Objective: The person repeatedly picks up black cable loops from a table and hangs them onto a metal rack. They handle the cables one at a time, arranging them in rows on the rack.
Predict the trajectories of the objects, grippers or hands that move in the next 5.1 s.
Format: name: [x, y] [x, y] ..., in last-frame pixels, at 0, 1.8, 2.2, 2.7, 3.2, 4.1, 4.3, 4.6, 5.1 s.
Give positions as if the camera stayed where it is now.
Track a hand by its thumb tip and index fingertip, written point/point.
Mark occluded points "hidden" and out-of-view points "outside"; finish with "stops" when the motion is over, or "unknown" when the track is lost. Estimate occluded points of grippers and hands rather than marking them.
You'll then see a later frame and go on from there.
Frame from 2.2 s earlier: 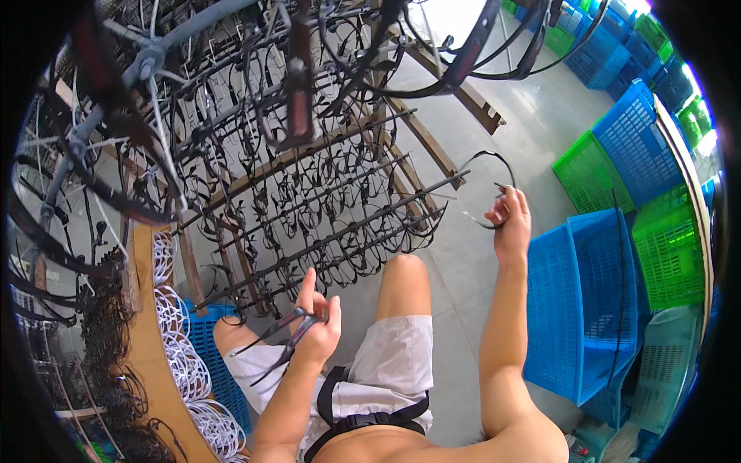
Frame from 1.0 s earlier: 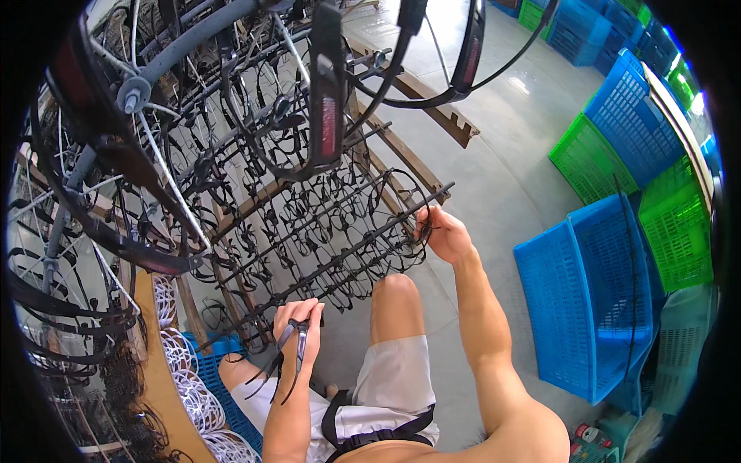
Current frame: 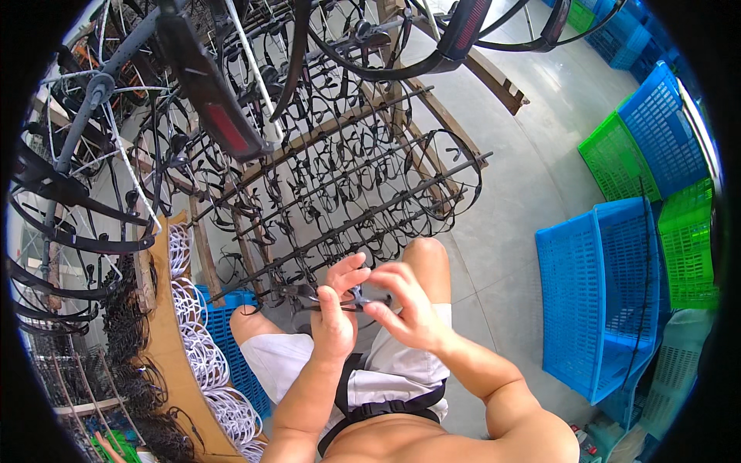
black plastic loop frame: [345, 297] [424, 178] [427, 193] [436, 201] [427, 196] hidden hidden hidden hidden
black plastic loop frame: [324, 304] [315, 305] [308, 296] [308, 297] [311, 345] [394, 210] [390, 208] [392, 211] hidden
left hand: [323, 293]/[358, 272] [355, 270]/[354, 262] [350, 259]/[348, 252] [354, 262]/[352, 255] [341, 309]/[329, 275] [360, 269]/[356, 264] [358, 269]/[356, 265] [357, 263]/[353, 260] [361, 255]/[359, 254]
right hand: [373, 306]/[377, 278] [425, 169]/[420, 173] [436, 195]/[426, 190] [440, 206]/[436, 200] [429, 234]/[435, 236] [397, 198]/[391, 197] [392, 194]/[384, 197] [397, 203]/[388, 203] [417, 226]/[412, 213]

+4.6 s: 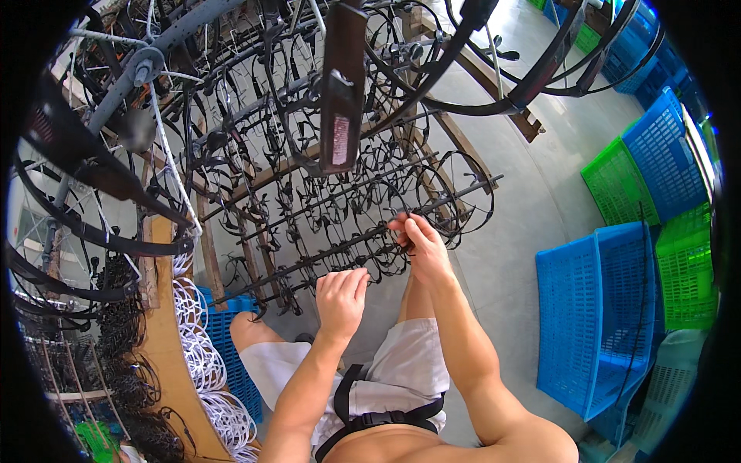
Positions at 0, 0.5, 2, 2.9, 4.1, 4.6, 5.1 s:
bunch of black plastic loop frames: hidden hidden [153, 428] [162, 394] [301, 346] [309, 340] [309, 339]
black plastic loop frame: hidden hidden hidden hidden [378, 257] [362, 233] [370, 244]
left hand: [367, 277]/[364, 273] [372, 269]/[369, 268] [171, 434]/[157, 429] [187, 426]/[181, 424] [335, 319]/[319, 289] [339, 305]/[330, 295] [333, 295]/[328, 290]
right hand: [410, 220]/[400, 219] [426, 243]/[421, 230] [198, 413]/[192, 403] [154, 378]/[162, 382] [387, 247]/[381, 266] [365, 217]/[355, 229] [374, 238]/[365, 239]

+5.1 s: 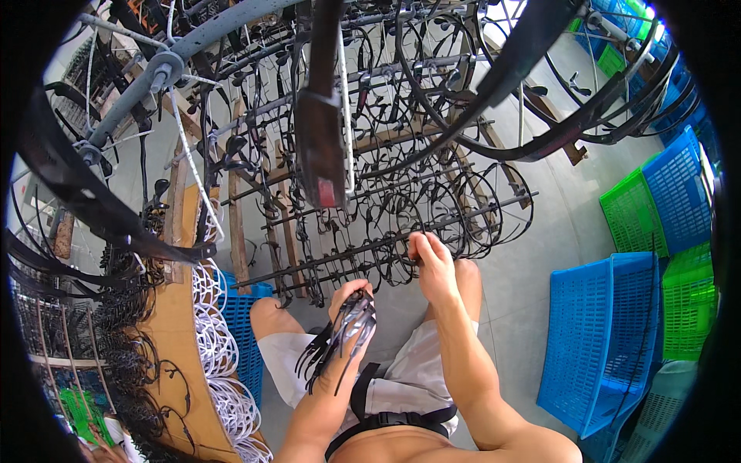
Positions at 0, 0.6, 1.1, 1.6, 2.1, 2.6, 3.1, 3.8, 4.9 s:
bunch of black plastic loop frames: [340, 332] [322, 331] [328, 341] [338, 352] [292, 349] [299, 343] [295, 330] [292, 343] [271, 346]
black plastic loop frame: hidden hidden hidden [349, 338] [380, 254] [364, 243] [375, 264] [359, 262] hidden
left hand: [370, 289]/[366, 284] [366, 291]/[355, 281] [340, 325]/[345, 314] [332, 337]/[349, 321] [327, 312]/[316, 295] [333, 301]/[328, 296] [328, 283]/[325, 280] [318, 315]/[317, 316] [298, 308]/[292, 306]
right hand: [418, 237]/[408, 237] [415, 267]/[419, 253] [366, 329]/[361, 316] [377, 348]/[378, 339] [381, 240]/[383, 235] [367, 222]/[366, 220] [378, 271]/[375, 261] [355, 311]/[366, 285] [328, 243]/[326, 246]

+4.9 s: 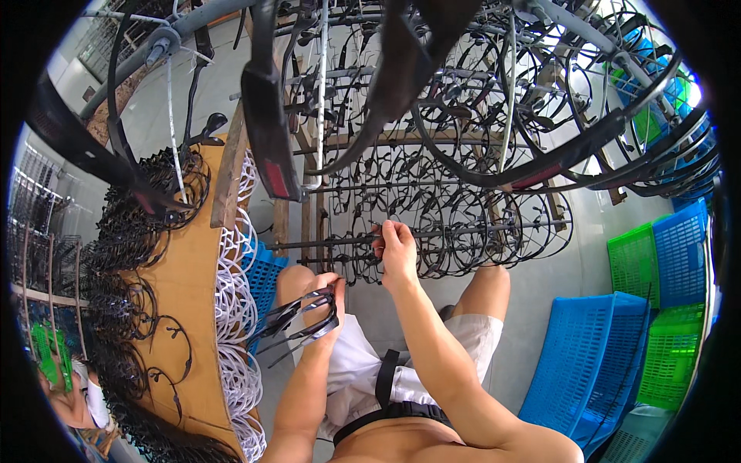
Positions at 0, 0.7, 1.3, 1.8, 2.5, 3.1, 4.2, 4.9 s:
bunch of black plastic loop frames: [303, 318] [301, 313] [300, 308] [302, 311] [264, 330] [297, 316] stops
black plastic loop frame: hidden hidden hidden hidden [383, 276] [353, 248] [347, 241] [344, 242]
left hand: [341, 282]/[335, 279] [344, 274]/[336, 277] [344, 274]/[337, 272] [322, 288]/[320, 286] [315, 308]/[311, 295] [341, 281]/[337, 275] [342, 287]/[340, 282] [340, 287]/[338, 282]
right hand: [387, 221]/[382, 225] [389, 244]/[388, 227] [381, 265]/[388, 250] [385, 259]/[393, 246] [401, 267]/[393, 265] [358, 237]/[359, 238] [351, 224]/[348, 226] [349, 226]/[345, 226]

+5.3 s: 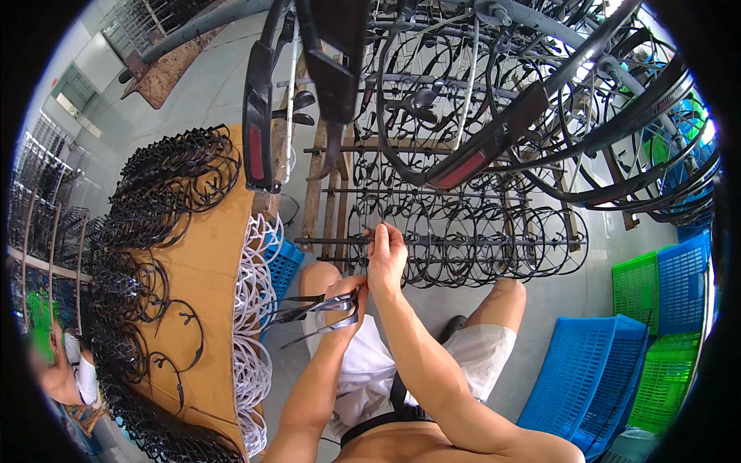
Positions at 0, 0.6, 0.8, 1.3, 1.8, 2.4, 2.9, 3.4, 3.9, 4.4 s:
bunch of black plastic loop frames: [321, 311] [319, 313] [317, 303] [306, 283] [303, 272] [201, 280] [254, 170] [389, 251] [470, 298] [488, 327]
black metal rod with hooks: [443, 241] [443, 241] [443, 241] [443, 241] [455, 245] [476, 226] [465, 151] [471, 149] stops
black metal rod with hooks: [634, 388] [634, 388] [634, 388] [634, 388] [634, 388] [634, 388] [634, 388] [634, 388] [620, 377] [631, 393]
left hand: [365, 286]/[365, 281] [368, 280]/[365, 276] [369, 275]/[367, 271] [362, 267]/[359, 263] [320, 258]/[320, 239] [291, 226]/[284, 199] [307, 144]/[302, 125] [462, 275]/[455, 257] [489, 296]/[482, 290] [522, 328]/[519, 327]
right hand: [380, 225]/[375, 225] [376, 270]/[378, 255] [378, 274]/[380, 258] [371, 269]/[378, 253] [565, 261]/[576, 234] [637, 257]/[643, 242] [602, 182]/[605, 171] [610, 362]/[614, 363] [584, 432]/[580, 444] outside

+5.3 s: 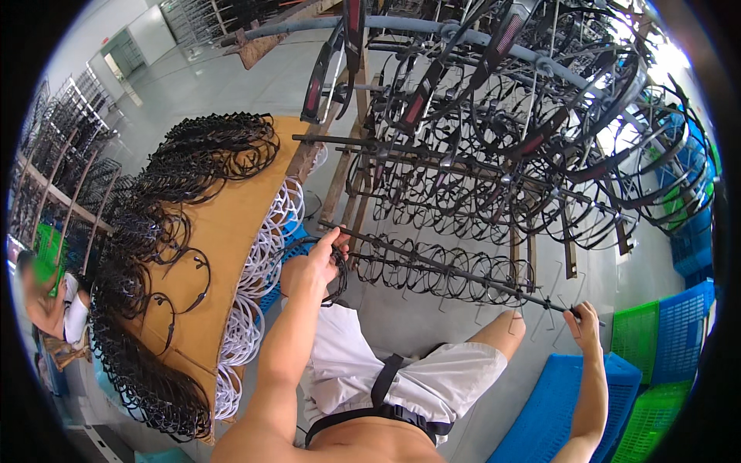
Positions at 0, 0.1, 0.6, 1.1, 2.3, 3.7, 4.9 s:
bunch of black plastic loop frames: [332, 272] [331, 268] [322, 265] [323, 275] [339, 345] [504, 306] [505, 301]
black plastic loop frame: hidden hidden hidden hidden [425, 336] [545, 254] [548, 275]
black metal rod with hooks: [446, 269] [441, 261] [467, 254] [455, 248] [461, 252] stops
left hand: [337, 229]/[343, 229] [334, 224]/[338, 224] [313, 222]/[319, 223] [318, 226]/[321, 230] [380, 339]/[402, 328] [522, 289]/[521, 292] [520, 281]/[521, 288]
right hand: [566, 313]/[576, 317] [558, 299]/[566, 301] [549, 277]/[558, 274] [546, 270]/[555, 261] [461, 336]/[452, 329] [548, 247]/[546, 244] [549, 267]/[548, 267]

